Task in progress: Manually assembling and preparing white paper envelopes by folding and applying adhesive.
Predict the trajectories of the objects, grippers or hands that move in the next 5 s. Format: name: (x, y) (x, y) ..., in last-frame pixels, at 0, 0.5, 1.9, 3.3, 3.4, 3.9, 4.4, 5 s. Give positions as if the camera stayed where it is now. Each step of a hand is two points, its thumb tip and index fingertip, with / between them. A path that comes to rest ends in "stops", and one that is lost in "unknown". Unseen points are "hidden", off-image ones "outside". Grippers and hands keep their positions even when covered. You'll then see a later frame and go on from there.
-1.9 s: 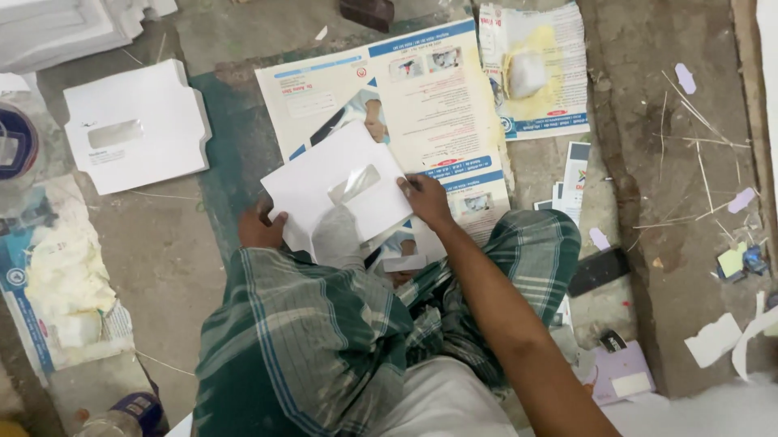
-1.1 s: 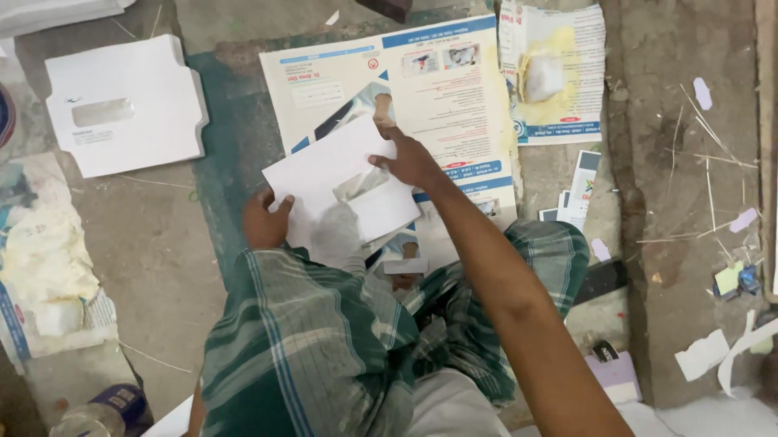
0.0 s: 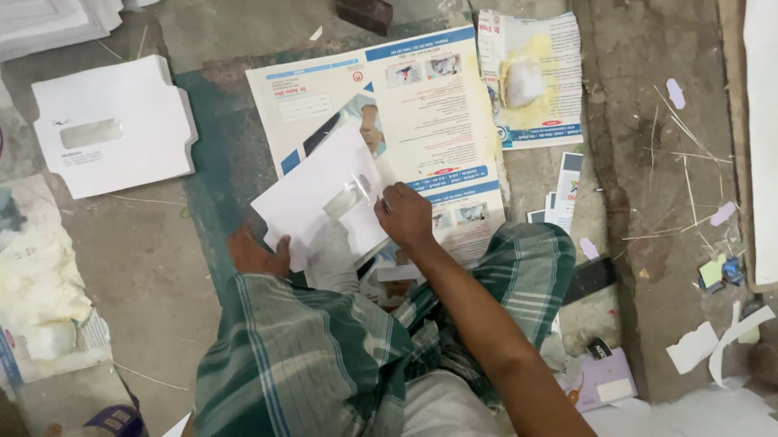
stack of white window envelope blanks: (323, 202) (311, 197) (306, 195) (307, 206) (303, 198) (314, 187) (307, 180) (311, 185)
dark rectangular creasing block: (363, 13) (363, 13) (363, 13) (363, 13) hidden hidden hidden outside
left hand: (289, 240)/(258, 230) (353, 188)/(345, 214) (366, 219)/(374, 190) (368, 216)/(374, 190) (367, 221)/(371, 194) (369, 211)/(372, 182) (363, 209)/(368, 191) (365, 208)/(375, 181)
right hand: (379, 203)/(389, 203) (352, 205)/(356, 185) (374, 197)/(360, 164) (345, 101)/(349, 126) (352, 103)/(351, 131) (376, 194)/(372, 169) (336, 150)/(331, 122) (330, 7)/outside

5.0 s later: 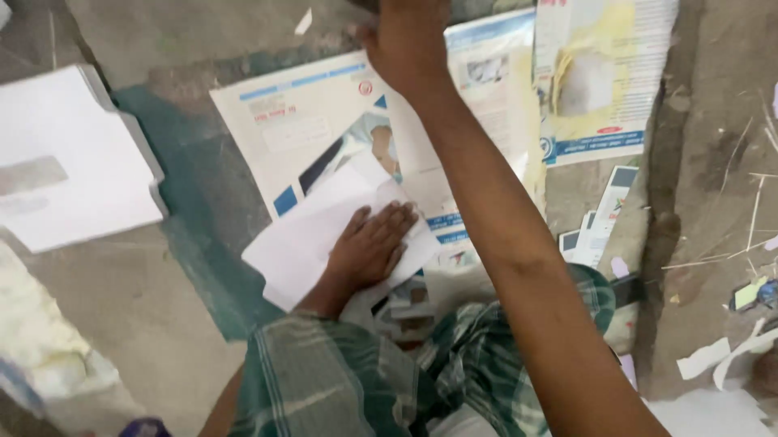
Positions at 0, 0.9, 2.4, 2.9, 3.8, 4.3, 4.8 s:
stack of white window envelope blanks: (337, 233) (346, 232) (331, 230) (315, 249) (307, 214) (332, 247) (327, 247)
dark rectangular creasing block: (368, 4) (434, 197) (399, 109) (410, 121) (410, 121) (406, 178) (390, 188)
left hand: (399, 254)/(408, 223) (386, 209)/(392, 174) (402, 272)/(403, 229) (374, 222)/(355, 175) (401, 244)/(387, 199) (372, 254)/(359, 184) (388, 247)/(360, 174)
right hand: (346, 21)/outside (427, 200)/(436, 173) (398, 190)/(394, 171) (370, 223)/(380, 202) (322, 125)/(335, 147) (402, 187)/(393, 153) (383, 192)/(382, 165)

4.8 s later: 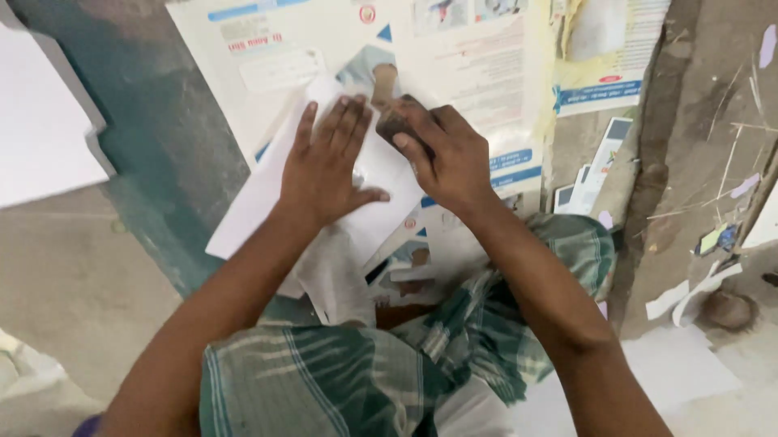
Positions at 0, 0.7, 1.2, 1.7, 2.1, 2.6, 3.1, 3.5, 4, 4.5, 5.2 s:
stack of white window envelope blanks: (319, 188) (326, 141) (333, 166) (325, 197) (310, 190) (309, 191) (369, 176) (357, 135) (347, 159) (365, 167) (328, 154)
dark rectangular creasing block: (401, 124) (380, 52) (397, 145) (385, 167) (456, 54) stops
left hand: (390, 194)/(366, 101) (377, 204)/(355, 163) (373, 174)/(298, 112) (370, 193)/(292, 130) (355, 183)/(337, 146) (401, 185)/(392, 166) (326, 191)/(315, 161) (264, 182)/(256, 162) (274, 210)/(250, 173) (342, 186)/(340, 172) (301, 195)/(276, 193)
right hand: (398, 127)/(401, 92) (373, 124)/(373, 87) (386, 159)/(378, 132) (385, 184)/(369, 171) (399, 136)/(405, 92) (385, 209)/(385, 184) (439, 218)/(442, 165) (449, 159)/(457, 138) (453, 164)/(460, 142) (451, 161)/(463, 140) (392, 167)/(410, 159)

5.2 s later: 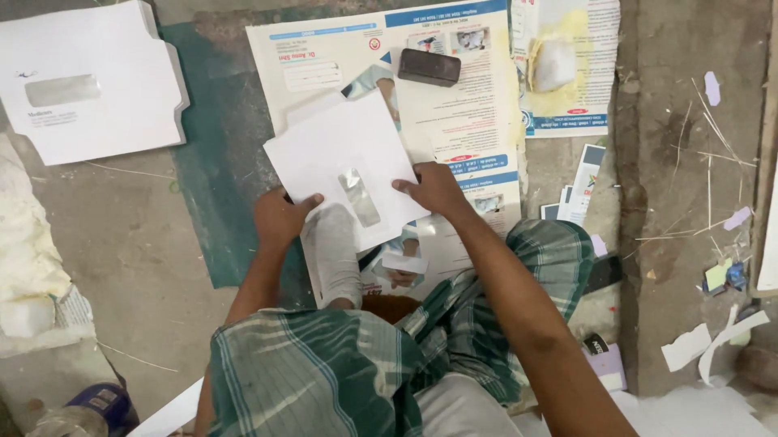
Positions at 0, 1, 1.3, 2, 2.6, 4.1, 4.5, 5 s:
stack of white window envelope blanks: (346, 170) (358, 146) (340, 126) (344, 147) (354, 161) (347, 187) (327, 174) (333, 185)
left hand: (322, 202)/(302, 202) (308, 131)/(304, 117) (265, 151)/(251, 126) (270, 185)/(268, 174) (341, 176)/(339, 164) (342, 186)/(291, 142) (355, 182)/(357, 201) (351, 204)/(348, 219)
right hand: (397, 182)/(413, 180) (425, 163)/(429, 135) (412, 150)/(421, 121) (423, 168)/(425, 149) (435, 170)/(436, 149) (400, 190)/(401, 185) (359, 208)/(371, 196) (353, 229)/(331, 163)

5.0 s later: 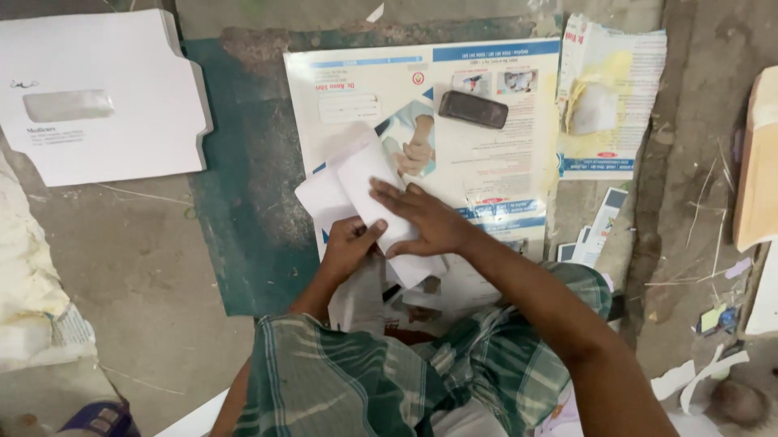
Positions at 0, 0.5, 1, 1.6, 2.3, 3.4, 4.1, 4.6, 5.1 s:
stack of white window envelope blanks: (368, 206) (362, 212) (359, 203) (355, 195) (359, 205) (371, 198) (369, 216) (369, 210) (355, 221)
left hand: (384, 226)/(378, 239) (370, 244)/(345, 210) (387, 237)/(404, 221) (392, 226)/(406, 211) (380, 226)/(400, 211) (376, 226)/(396, 214) (366, 235)/(390, 224) stops
right hand: (388, 257)/(372, 189) (387, 258)/(374, 193) (400, 240)/(391, 183) (405, 228)/(390, 176) (380, 165)/(379, 164) (381, 233)/(397, 173) (509, 215)/(487, 230) (452, 208)/(441, 221) (448, 165)/(440, 187)

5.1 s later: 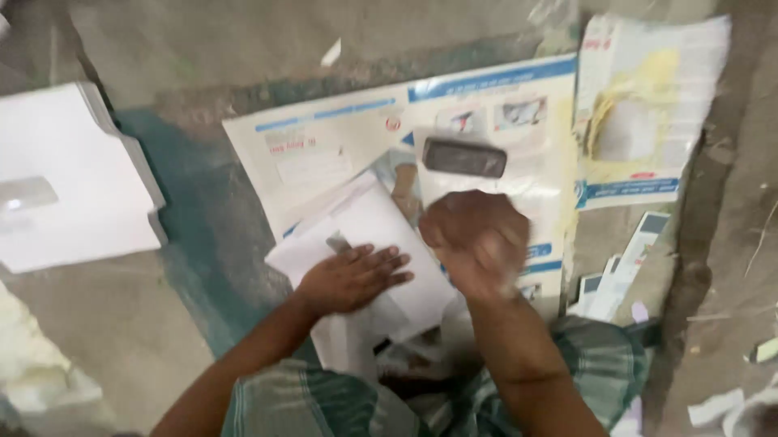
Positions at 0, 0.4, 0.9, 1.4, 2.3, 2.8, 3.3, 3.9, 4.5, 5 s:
stack of white window envelope blanks: (362, 257) (358, 251) (368, 245) (361, 245) (379, 247) (372, 252) (369, 235) (371, 233) (359, 234) (373, 227)
dark rectangular creasing block: (464, 158) (464, 158) (483, 230) (468, 238) (423, 229) (421, 202) (405, 170) (468, 286) (389, 171) (481, 124)
left hand: (380, 272)/(407, 260) (389, 288)/(406, 268) (416, 259)/(375, 202) (422, 263)/(376, 197) (434, 266)/(388, 214) (436, 266)/(389, 207) (433, 254)/(388, 201) (434, 285)/(401, 193) (430, 307)/(403, 232) (395, 261)/(370, 209)
right hand: (460, 212)/(452, 236) (439, 173)/(443, 123) (486, 228)/(494, 197) (461, 251)/(468, 228) (438, 227)/(450, 199) (420, 204)/(421, 173) (412, 181)/(416, 151) (462, 281)/(470, 263) (386, 182)/(386, 152) (420, 247)/(444, 219)

